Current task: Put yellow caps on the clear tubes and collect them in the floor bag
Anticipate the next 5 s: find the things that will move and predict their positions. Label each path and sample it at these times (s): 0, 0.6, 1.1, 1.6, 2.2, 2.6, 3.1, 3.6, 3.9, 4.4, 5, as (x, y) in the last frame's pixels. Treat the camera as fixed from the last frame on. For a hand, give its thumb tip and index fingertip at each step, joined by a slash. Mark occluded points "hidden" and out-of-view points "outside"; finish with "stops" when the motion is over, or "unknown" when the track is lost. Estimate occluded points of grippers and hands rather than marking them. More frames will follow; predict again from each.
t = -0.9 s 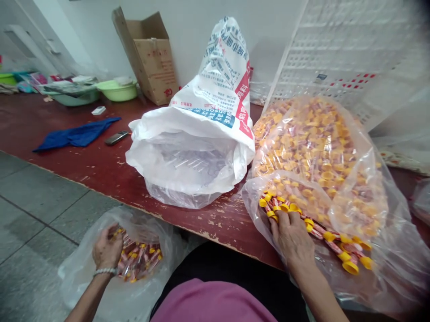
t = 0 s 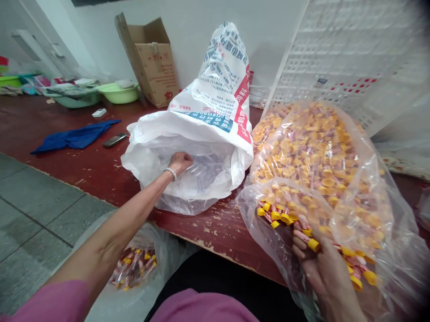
yellow cap with pink stem: (306, 240) (302, 244) (301, 252) (241, 234) (252, 282) (253, 265) (258, 276) (263, 287) (266, 295) (249, 269) (249, 270)
yellow cap with pink stem: hidden hidden hidden (266, 249) (268, 249) (293, 240) (249, 271) (268, 295) (281, 310) (270, 294) (258, 276)
clear plastic tube: hidden hidden hidden (204, 234) (234, 267) (236, 261) hidden hidden hidden hidden (245, 281)
left hand: (191, 162)/(190, 161) (186, 163)/(192, 167) (187, 161)/(191, 163) (222, 246)/(222, 236) (252, 290)/(256, 283) (256, 286)/(254, 277) (266, 289)/(256, 287) (262, 298)/(263, 304) (270, 318)/(265, 316) (271, 307)/(270, 300) outside/(271, 304)
right hand: (309, 230)/(306, 228) (304, 230)/(299, 229) (305, 233)/(293, 234) (248, 239)/(249, 231) (257, 227)/(256, 214) (301, 238)/(289, 227) (253, 261)/(248, 238) (253, 252)/(264, 224) (274, 240)/(267, 223) (239, 305)/(246, 254) (235, 319)/(251, 253)

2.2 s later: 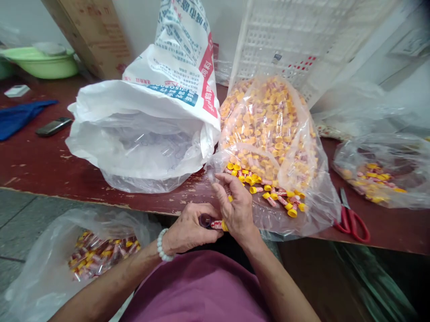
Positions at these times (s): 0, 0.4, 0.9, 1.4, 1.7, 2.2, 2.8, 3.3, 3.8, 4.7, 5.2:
yellow cap with pink stem: (219, 225) (221, 216) (226, 223) (230, 230) (232, 234) (218, 220) (216, 218) (215, 223) (203, 222) hidden hidden
yellow cap with pink stem: (230, 199) (248, 188) (217, 218) (232, 231) (241, 239) (233, 231) (224, 220) (219, 220) (215, 220) hidden hidden
clear plastic tube: (206, 221) (208, 217) hidden hidden hidden hidden (214, 226) (212, 228) (202, 229) hidden hidden
left hand: (220, 232)/(224, 227) (224, 229)/(223, 225) (231, 230)/(225, 231) (230, 237)/(231, 241) (235, 247)/(232, 247) (234, 239)/(234, 235) (229, 249)/(234, 235) (231, 247)/(230, 236) (222, 241)/(225, 230) unknown
right hand: (221, 184)/(221, 175) (252, 185)/(246, 180) (219, 210)/(215, 196) (219, 204)/(227, 181) (235, 193)/(231, 183) (212, 246)/(215, 209) (208, 255)/(218, 206) (211, 250)/(215, 224) (205, 252)/(217, 213) (263, 198)/(269, 191) (251, 193)/(257, 189)

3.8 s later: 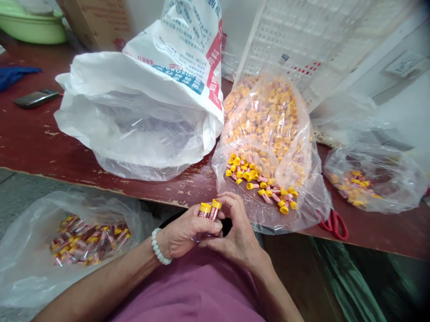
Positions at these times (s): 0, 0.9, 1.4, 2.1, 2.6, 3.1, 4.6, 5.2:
yellow cap with pink stem: hidden hidden hidden hidden (214, 186) (203, 195) hidden (175, 184)
clear plastic tube: hidden hidden hidden hidden (196, 200) (198, 204) hidden (173, 192)
yellow cap with pink stem: hidden hidden hidden hidden hidden hidden (239, 186) (199, 181)
right hand: (203, 240)/(218, 203) (259, 193)/(265, 187) (248, 188)/(254, 184) (260, 178)/(265, 178) (210, 190)/(214, 185) (194, 216)/(204, 194) (242, 186)/(246, 182) (196, 189)/(201, 170)

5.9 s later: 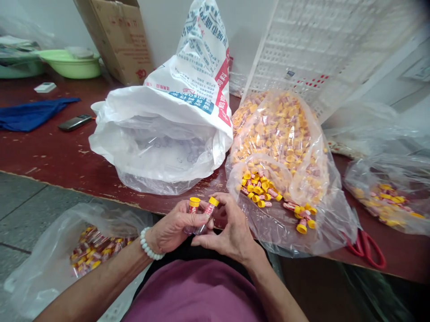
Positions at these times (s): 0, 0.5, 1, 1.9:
left hand: (211, 216)/(212, 215) (204, 216)/(207, 203) (106, 253)/(109, 248) (174, 168)/(178, 164)
right hand: (194, 239)/(212, 203) (191, 240)/(207, 201) (256, 202)/(259, 196) (259, 198)/(258, 197)

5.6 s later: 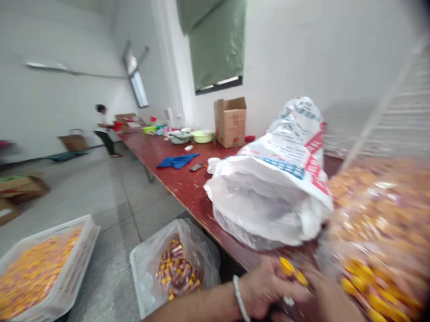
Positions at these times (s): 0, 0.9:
clear tube with yellow cap: (288, 277) outside
left hand: (318, 306)/(305, 291) outside

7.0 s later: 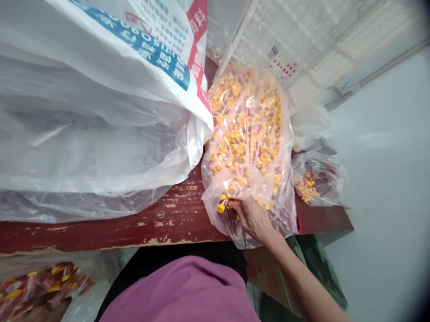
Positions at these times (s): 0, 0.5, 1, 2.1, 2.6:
yellow cap with pink stem: hidden hidden (216, 248) (124, 279) hidden
right hand: (238, 203)/(239, 202) (246, 202)/(244, 198) (228, 255)/(222, 236) (133, 292)/(132, 273) (149, 184)/(142, 177)

